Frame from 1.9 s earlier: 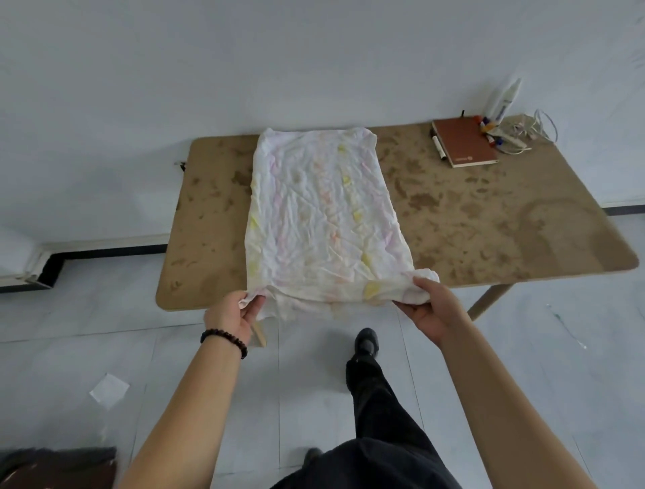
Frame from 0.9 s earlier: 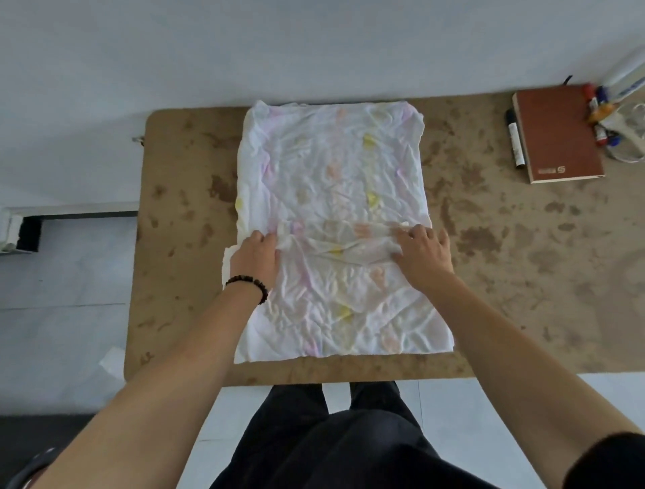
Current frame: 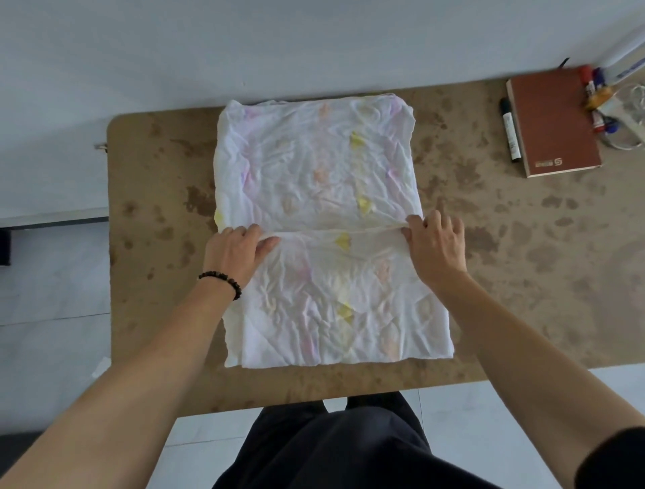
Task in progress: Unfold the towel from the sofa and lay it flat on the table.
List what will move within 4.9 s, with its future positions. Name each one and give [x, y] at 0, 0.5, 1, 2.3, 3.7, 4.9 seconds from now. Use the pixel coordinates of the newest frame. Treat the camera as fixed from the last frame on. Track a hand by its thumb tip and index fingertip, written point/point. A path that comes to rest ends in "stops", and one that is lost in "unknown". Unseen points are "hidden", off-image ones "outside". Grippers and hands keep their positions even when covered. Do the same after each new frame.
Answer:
white towel with pastel stripes: [328, 232] [323, 228] [323, 233] [296, 331] [314, 256] [308, 256]
left hand: [274, 237]/[251, 244] [282, 292]/[261, 264] [280, 352]/[268, 311] [194, 315]/[191, 325] [267, 203]/[253, 178] [404, 322]/[410, 282]
right hand: [411, 229]/[419, 223] [353, 270]/[369, 234] [366, 322]/[382, 278] [435, 332]/[435, 342] [348, 216]/[359, 188] [394, 214]/[405, 217]

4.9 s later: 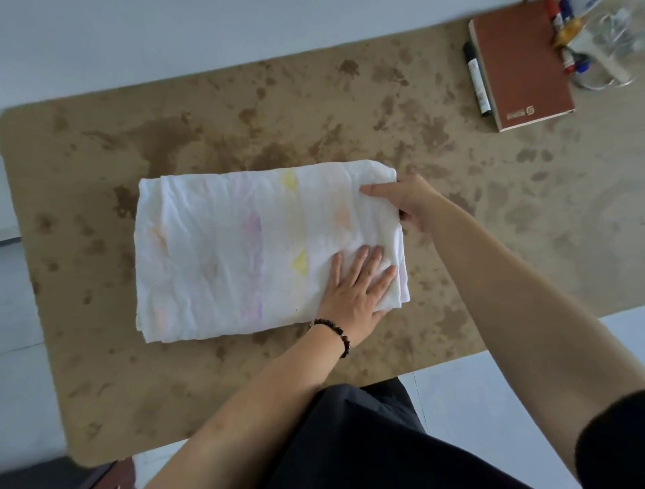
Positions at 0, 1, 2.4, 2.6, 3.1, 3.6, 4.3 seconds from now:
white towel with pastel stripes: [270, 250] [196, 265] [146, 322] [43, 430] outside outside outside
left hand: [384, 308]/[387, 263] [151, 332]/[152, 324] [62, 340]/[42, 313] outside outside outside unknown
right hand: [359, 190]/[373, 192] [169, 212]/[159, 193] [173, 322]/[190, 265] [68, 439]/[74, 351] outside outside unknown

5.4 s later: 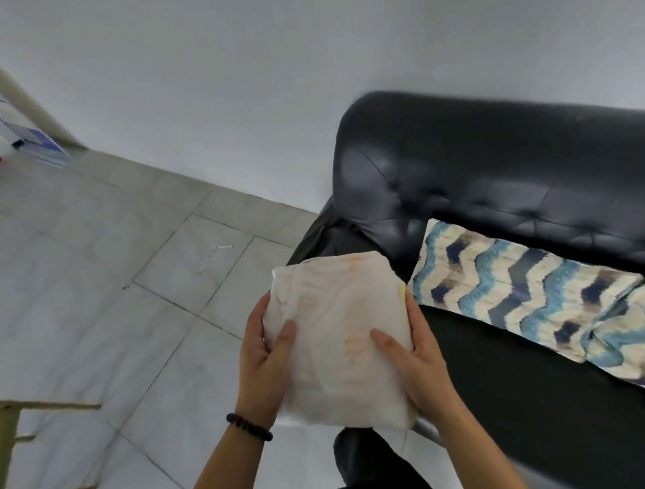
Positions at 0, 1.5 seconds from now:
white towel with pastel stripes: [341, 341] [323, 246]
left hand: [291, 321]/[273, 292] [299, 269]/[301, 261]
right hand: [375, 333]/[407, 285] [323, 277]/[338, 267]

